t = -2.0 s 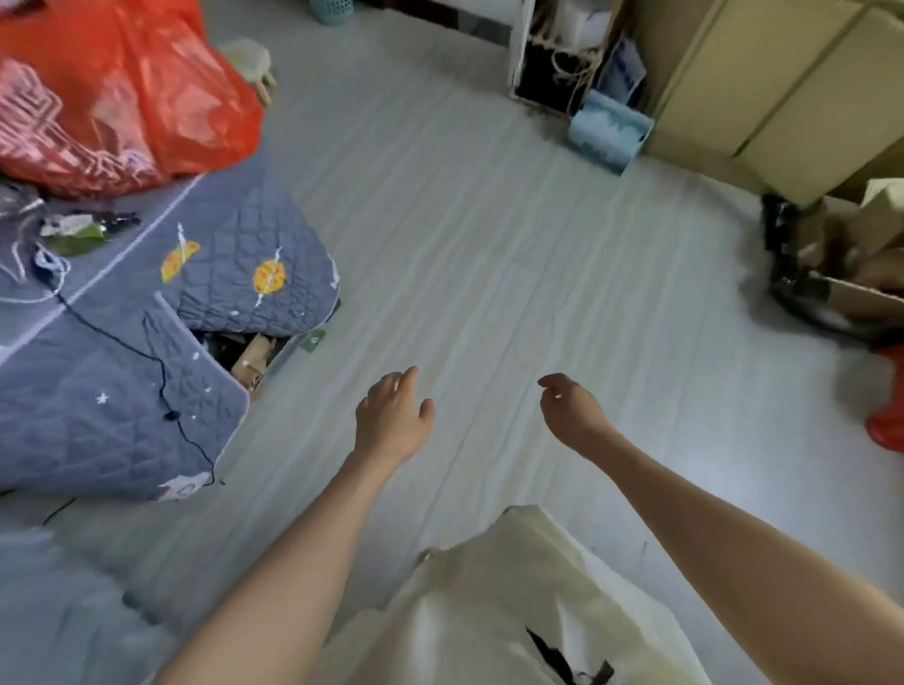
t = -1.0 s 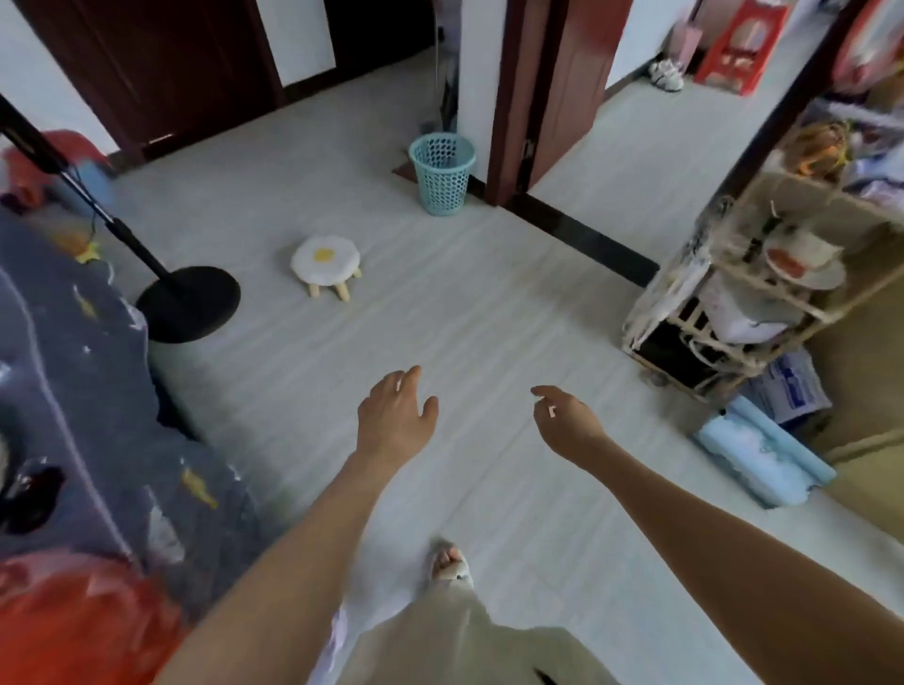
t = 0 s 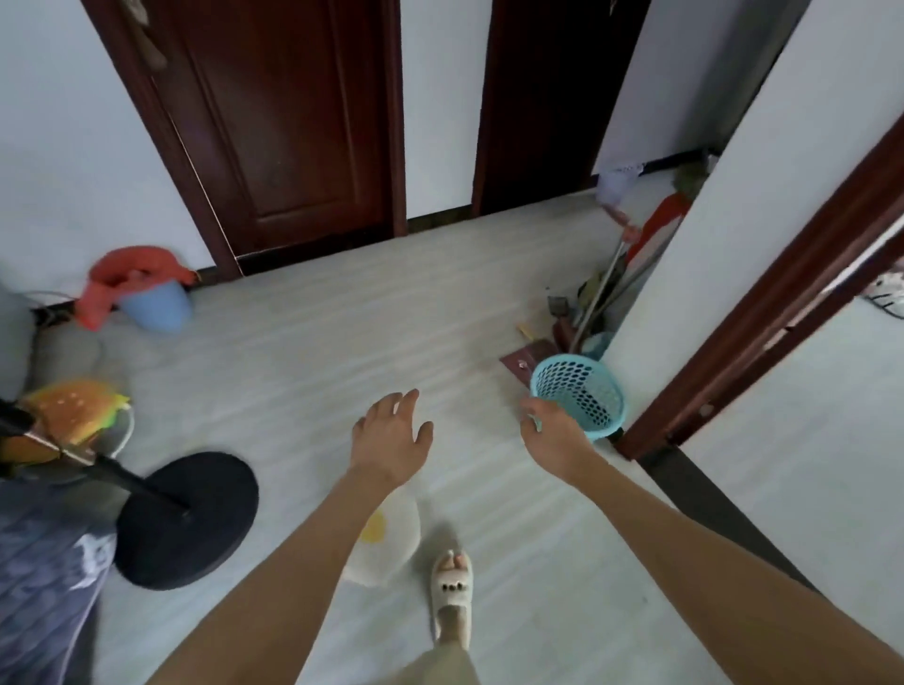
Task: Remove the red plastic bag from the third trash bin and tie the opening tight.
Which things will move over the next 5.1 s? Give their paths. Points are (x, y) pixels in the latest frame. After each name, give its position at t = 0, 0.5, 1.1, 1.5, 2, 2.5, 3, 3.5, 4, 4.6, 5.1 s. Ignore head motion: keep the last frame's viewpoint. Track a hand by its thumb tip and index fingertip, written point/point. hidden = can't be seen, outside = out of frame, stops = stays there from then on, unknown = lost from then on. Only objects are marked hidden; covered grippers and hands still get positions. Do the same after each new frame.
red plastic trash bag: (133, 277) (133, 277) (133, 277) (133, 277) (133, 277) (133, 277) (133, 277) (133, 277) (178, 277) (157, 272) (152, 271)
left hand: (427, 420)/(414, 386) (407, 227)/(396, 215) (269, 173)/(255, 170) (150, 169)/(140, 170) (53, 152)/(54, 155) (46, 164)/(56, 170) (116, 221)/(127, 225) (169, 258)/(176, 259) (176, 246)/(177, 243) (143, 246)/(141, 245) (151, 245)/(147, 251)
right hand: (524, 418)/(520, 405) (465, 224)/(461, 224) (316, 164)/(313, 171) (212, 158)/(213, 166) (128, 146)/(130, 152) (110, 156)/(119, 161) (145, 224)/(152, 228) (169, 273)/(171, 270) (207, 253)/(215, 250) (198, 266)/(206, 268) (197, 259)/(193, 257)

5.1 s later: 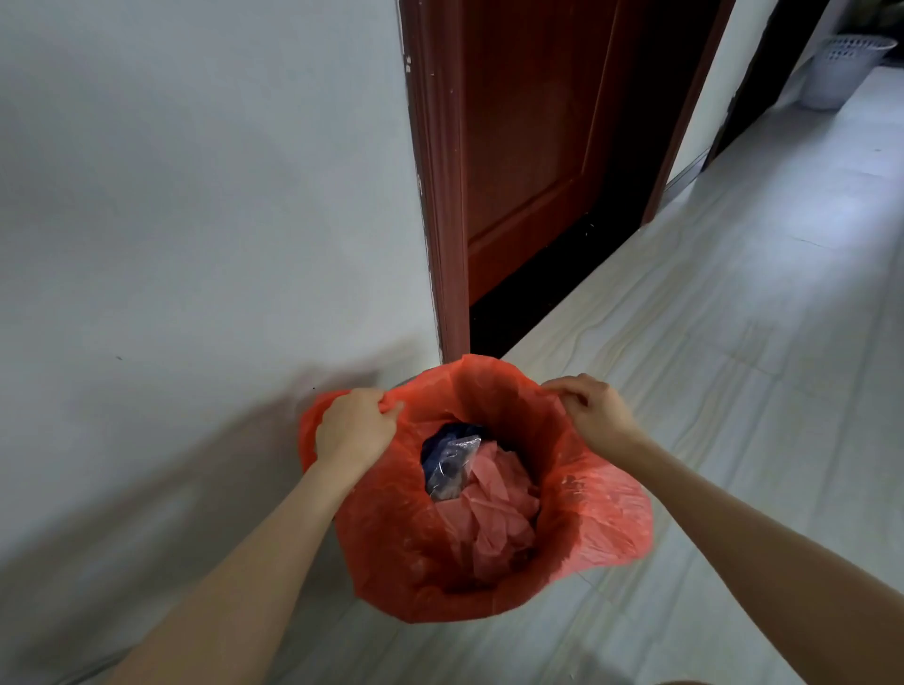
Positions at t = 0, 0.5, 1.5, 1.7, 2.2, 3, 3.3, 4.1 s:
red plastic trash bag: (469, 491) (460, 504) (429, 513) (426, 511) (414, 506) (413, 418) (702, 298) outside
left hand: (398, 396)/(385, 419) (369, 522)/(344, 532) (366, 609)/(362, 485) (355, 583)/(376, 518) (358, 516)/(355, 516) (307, 319)/(322, 308) (496, 175)/(512, 140) (717, 391)/(694, 382)
right hand: (567, 392)/(537, 389) (552, 489)/(578, 434) (521, 521)/(507, 480) (519, 486)/(531, 500) (499, 482)/(506, 500) (519, 288)/(501, 283) (839, 120)/(847, 92) outside

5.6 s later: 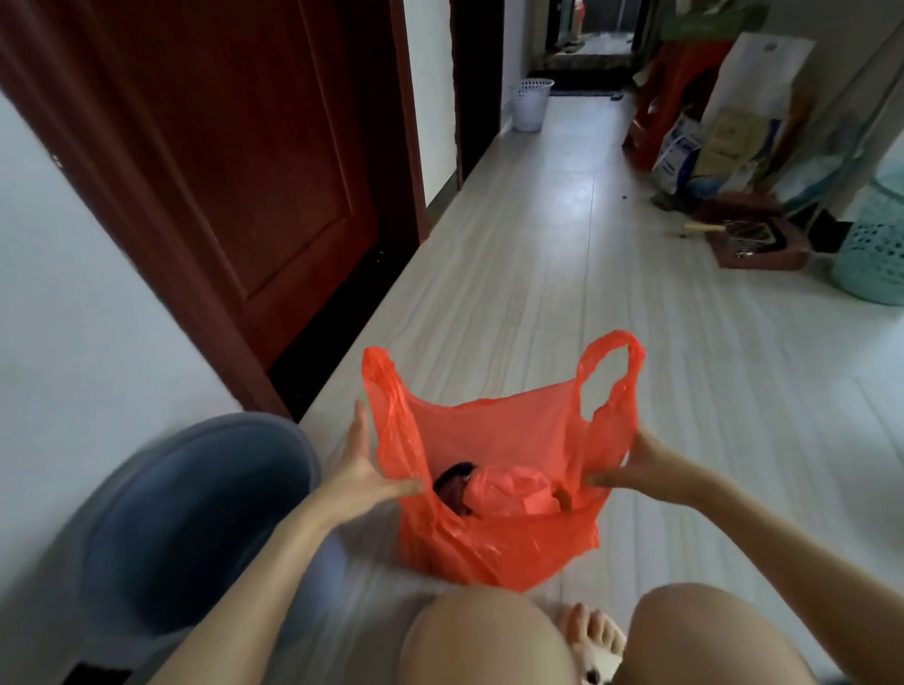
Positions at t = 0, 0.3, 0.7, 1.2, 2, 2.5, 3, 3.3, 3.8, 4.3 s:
red plastic trash bag: (501, 487) (497, 474) (495, 462) (498, 463) (501, 453) (508, 481) (507, 468) (515, 481) (514, 498) (510, 496)
left hand: (431, 491)/(357, 401) (431, 423)/(417, 398) (393, 391)/(405, 390) (418, 394)/(428, 394) (426, 411)/(440, 409) (436, 411)/(452, 417) (455, 429)/(471, 436) (479, 421)/(499, 436) (476, 427)/(485, 425) (481, 429)/(490, 432)
right hand: (575, 486)/(595, 412) (564, 399)/(561, 395) (613, 367)/(603, 369) (577, 399)/(566, 400) (545, 413)/(547, 430) (539, 440)/(536, 436) (550, 415)/(551, 409) (562, 428)/(560, 417) (541, 440)/(538, 434) (537, 435)/(539, 436)

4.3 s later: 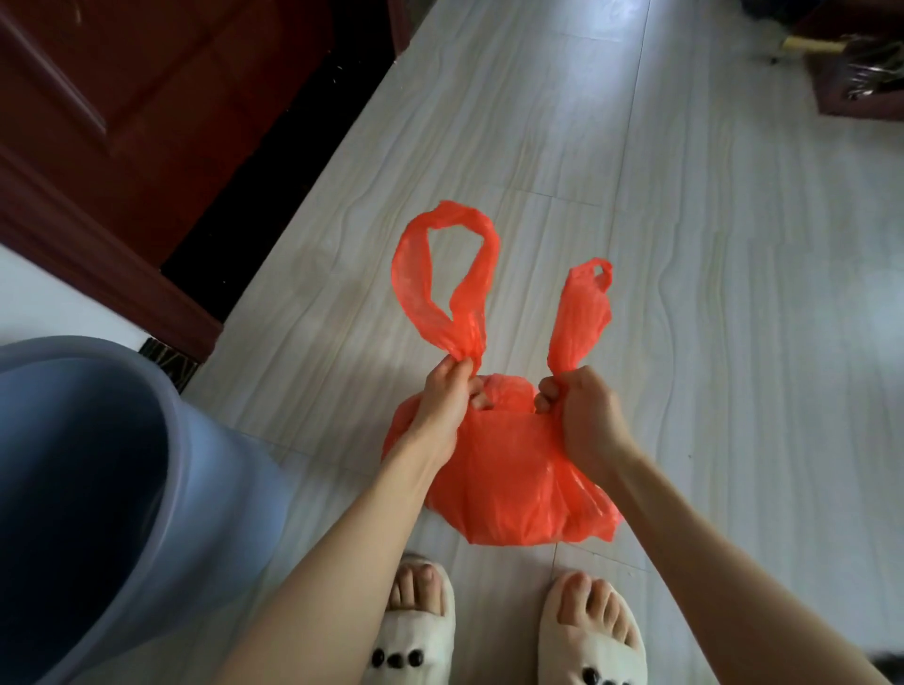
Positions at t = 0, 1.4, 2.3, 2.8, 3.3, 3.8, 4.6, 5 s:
red plastic trash bag: (506, 463) (495, 456) (491, 463) (489, 431) (511, 457) (510, 458) (504, 447) (508, 443)
left hand: (469, 359)/(481, 368) (475, 396)/(476, 374) (477, 399)/(488, 385) (406, 414)/(424, 414) (414, 452)/(439, 425) (418, 417)/(436, 419) (370, 390)/(400, 395) (448, 409)/(458, 413)
right hand: (554, 375)/(557, 381) (508, 396)/(512, 414) (514, 401)/(497, 386) (585, 411)/(579, 381) (556, 384)/(583, 367) (605, 406)/(586, 391) (588, 412)/(598, 415) (574, 388)/(579, 392)

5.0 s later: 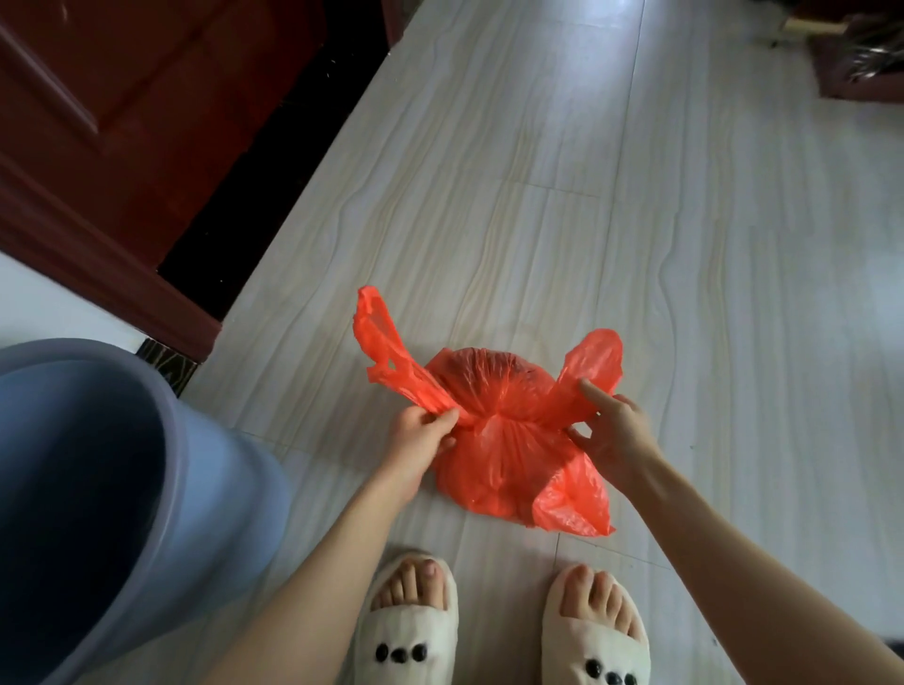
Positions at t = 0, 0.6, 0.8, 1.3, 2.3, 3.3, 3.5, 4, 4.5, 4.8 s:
red plastic trash bag: (508, 438) (493, 456) (497, 446) (505, 470) (456, 398) (470, 448) (471, 450) (465, 466) (452, 447) (465, 390)
left hand: (448, 405)/(458, 410) (508, 413)/(475, 352) (535, 414)/(476, 363) (481, 390)/(502, 400) (450, 464)/(469, 450) (453, 418)/(465, 407) (467, 412)/(478, 398) (396, 378)/(397, 396) (378, 372)/(368, 387) (406, 326)/(389, 358)
right hand: (574, 382)/(579, 386) (563, 408)/(562, 404) (544, 397)/(532, 383) (583, 370)/(554, 355) (574, 371)/(533, 354) (497, 419)/(493, 397) (474, 424)/(471, 402) (482, 431)/(498, 439) (510, 435)/(529, 445) (520, 377)/(531, 389)

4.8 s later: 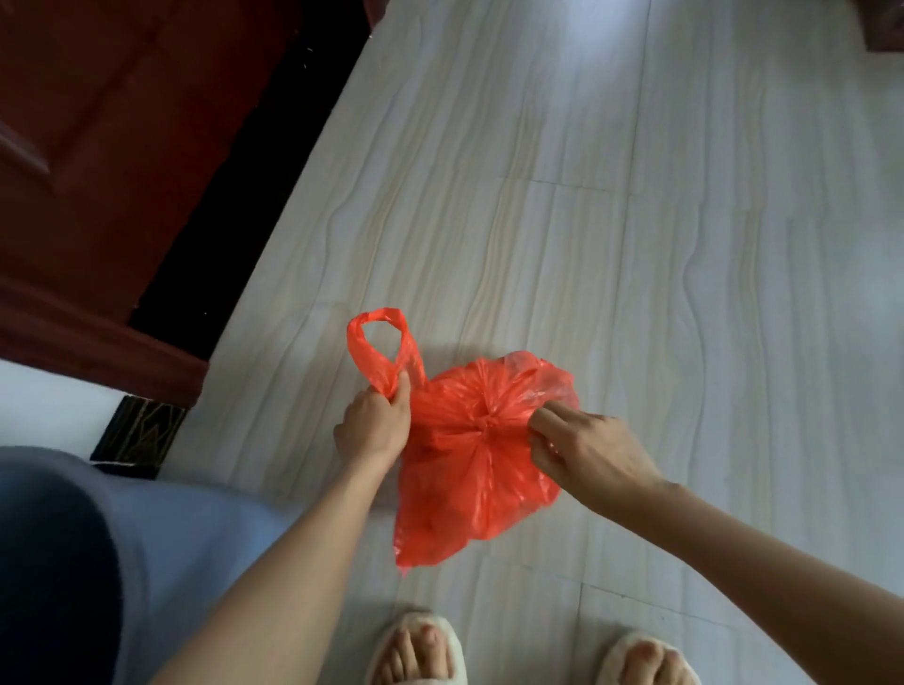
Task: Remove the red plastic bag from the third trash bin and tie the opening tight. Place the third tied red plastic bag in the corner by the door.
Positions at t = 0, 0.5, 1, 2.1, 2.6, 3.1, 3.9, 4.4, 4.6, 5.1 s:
red plastic trash bag: (472, 446) outside hidden hidden hidden hidden hidden hidden hidden hidden
left hand: (402, 370)/(386, 401) (403, 131)/(259, 79) unknown
right hand: (533, 440)/(547, 450) outside unknown

